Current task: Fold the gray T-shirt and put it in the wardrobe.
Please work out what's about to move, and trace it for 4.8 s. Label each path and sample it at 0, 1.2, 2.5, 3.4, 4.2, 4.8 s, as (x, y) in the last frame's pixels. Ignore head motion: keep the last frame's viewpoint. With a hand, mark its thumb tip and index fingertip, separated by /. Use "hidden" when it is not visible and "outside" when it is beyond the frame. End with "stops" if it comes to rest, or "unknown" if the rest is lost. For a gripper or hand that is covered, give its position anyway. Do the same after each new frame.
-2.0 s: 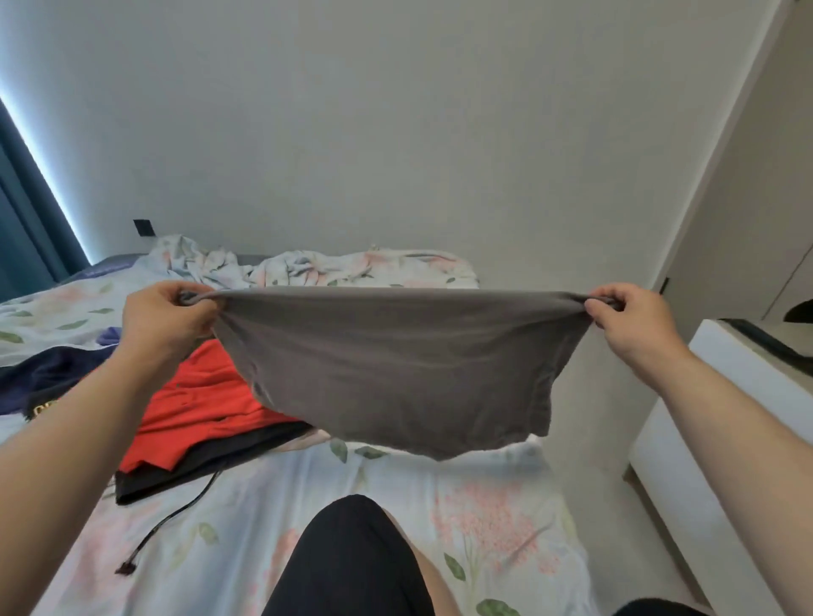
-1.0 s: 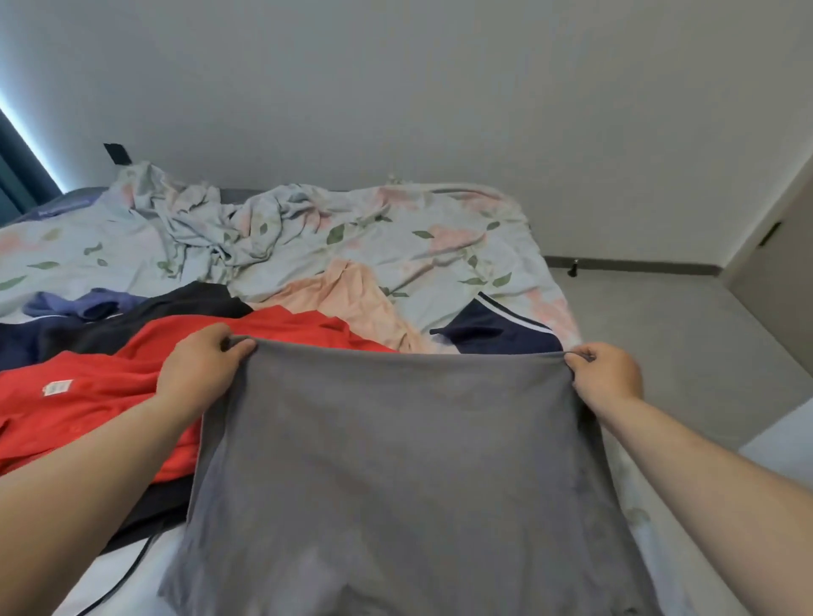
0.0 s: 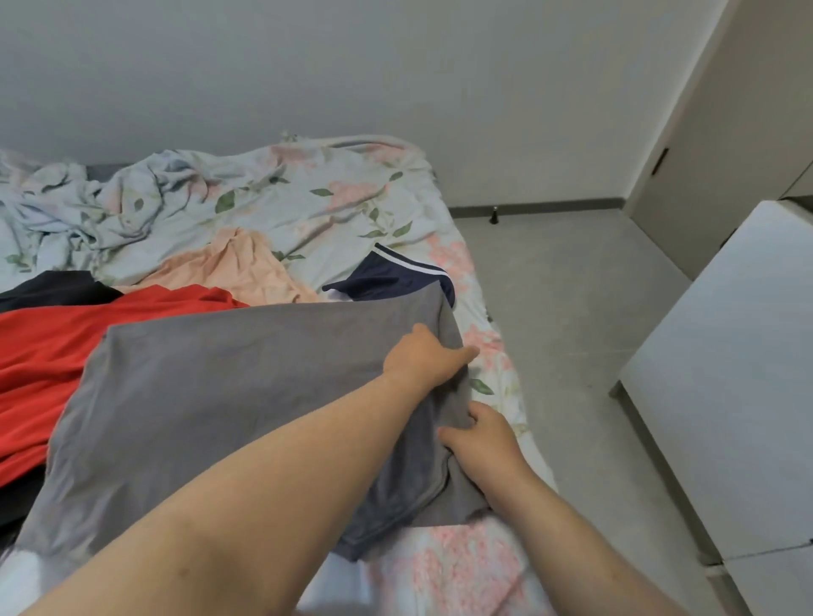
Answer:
gray T-shirt: (260, 419) (166, 444) outside (194, 522) (209, 514) (271, 491)
left hand: (471, 349)/(426, 343) (57, 405)/(45, 385) outside (73, 464)/(17, 519) (114, 536)/(124, 521) (150, 495)/(155, 451)
right hand: (442, 431)/(440, 422) (108, 482)/(102, 461) outside/(160, 590) (309, 427)/(314, 449) (282, 481)/(294, 477) (388, 452)/(396, 424)

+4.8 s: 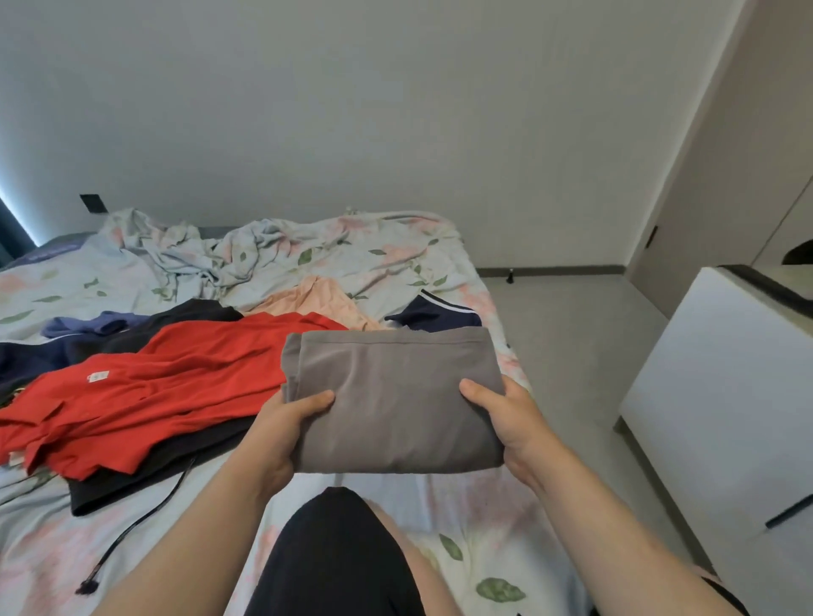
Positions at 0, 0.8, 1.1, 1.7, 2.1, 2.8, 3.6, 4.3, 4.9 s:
gray T-shirt: (394, 401) (524, 323) (545, 292) (639, 139) (704, 7) outside outside outside hidden
left hand: (336, 396)/(331, 380) (486, 305)/(482, 300) (508, 278)/(500, 278) (602, 121)/(578, 136) outside outside outside outside unknown
right hand: (457, 382)/(460, 373) (561, 323)/(566, 314) (584, 288)/(590, 283) (689, 137)/(687, 130) (759, 8)/outside outside outside outside unknown

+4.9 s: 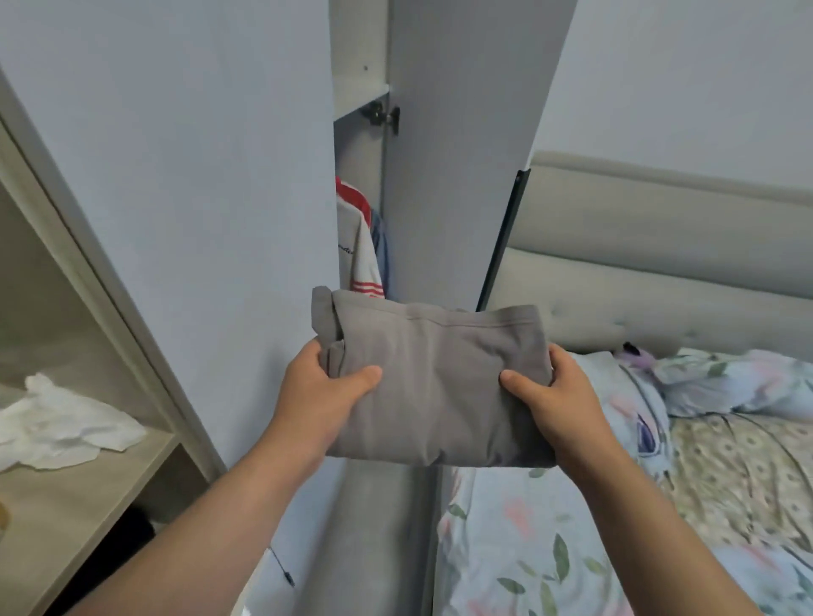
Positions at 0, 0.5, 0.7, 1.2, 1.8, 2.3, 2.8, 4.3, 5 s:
gray T-shirt: (436, 381) (420, 243) (420, 197) (440, 132) (430, 88) (393, 39) (337, 63) (326, 64) (337, 58)
left hand: (376, 366)/(360, 344) (365, 236)/(351, 214) (372, 196)/(352, 178) (403, 147)/(392, 129) (393, 100)/(381, 76) (361, 50)/(335, 42) (314, 54)/(288, 54) (343, 84)/(300, 72) (388, 131)/(373, 95)
right hand: (504, 376)/(516, 347) (506, 248)/(528, 213) (501, 203)/(533, 164) (485, 144)/(499, 113) (482, 102)/(476, 79) (449, 34)/(437, 24) (368, 36)/(358, 37) (346, 66)/(338, 71) (385, 107)/(383, 82)

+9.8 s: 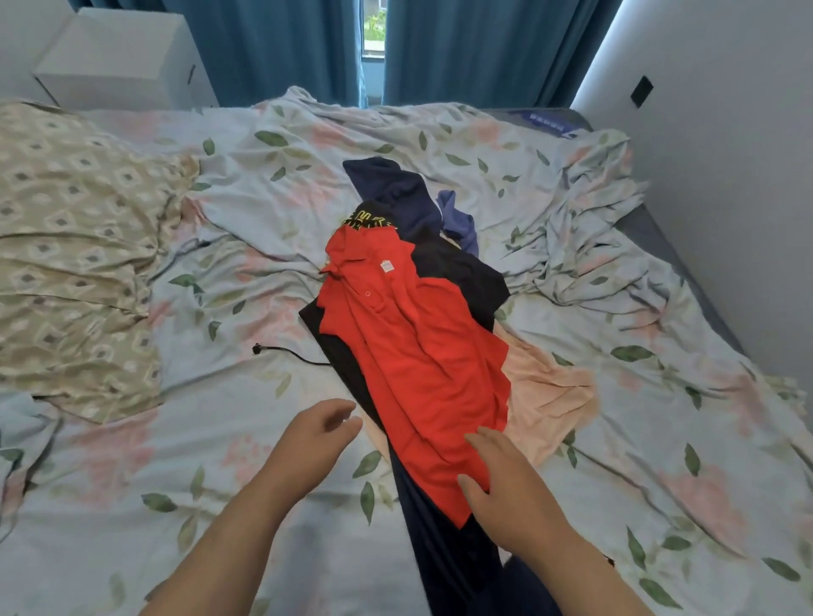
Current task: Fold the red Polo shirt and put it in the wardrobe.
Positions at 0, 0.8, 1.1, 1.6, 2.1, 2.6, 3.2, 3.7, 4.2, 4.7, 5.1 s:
red polo shirt: (419, 362) (417, 373) (418, 408) (414, 420) (439, 390) outside hidden hidden hidden hidden outside
left hand: (358, 416)/(358, 400) (363, 366)/(371, 360) (346, 438)/(355, 444) (361, 384)/(355, 370) (356, 397)/(354, 377) (809, 382)/(779, 258) unknown
right hand: (460, 473)/(462, 427) (422, 368)/(443, 375) (430, 452)/(453, 456) (394, 337)/(397, 325) (493, 307)/(475, 295) unknown

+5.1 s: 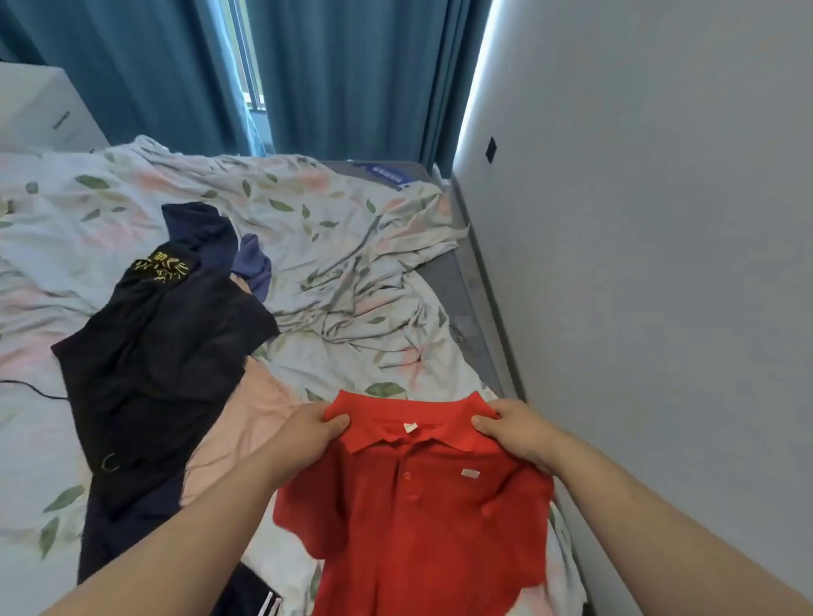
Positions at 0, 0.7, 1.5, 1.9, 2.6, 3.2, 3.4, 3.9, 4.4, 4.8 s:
red polo shirt: (417, 527) (397, 448) (407, 432) (406, 442) (405, 435) (401, 438) (402, 442) (406, 441) (411, 435) (409, 430)
left hand: (346, 421)/(352, 432) (360, 375)/(348, 380) (391, 389)/(380, 366) (437, 451)/(422, 416) (436, 454)/(422, 418) (436, 450)/(422, 415) (436, 451)/(422, 414) (384, 420)/(383, 412) (328, 441)/(325, 441) (319, 434)/(320, 421)
right hand: (473, 422)/(471, 434) (430, 377)/(437, 382) (475, 358)/(472, 358) (472, 396)/(482, 401) (512, 389)/(512, 397) (499, 417)/(497, 412) (520, 383)/(522, 386) (415, 423)/(411, 406) (356, 432)/(362, 406) (360, 438)/(362, 409)

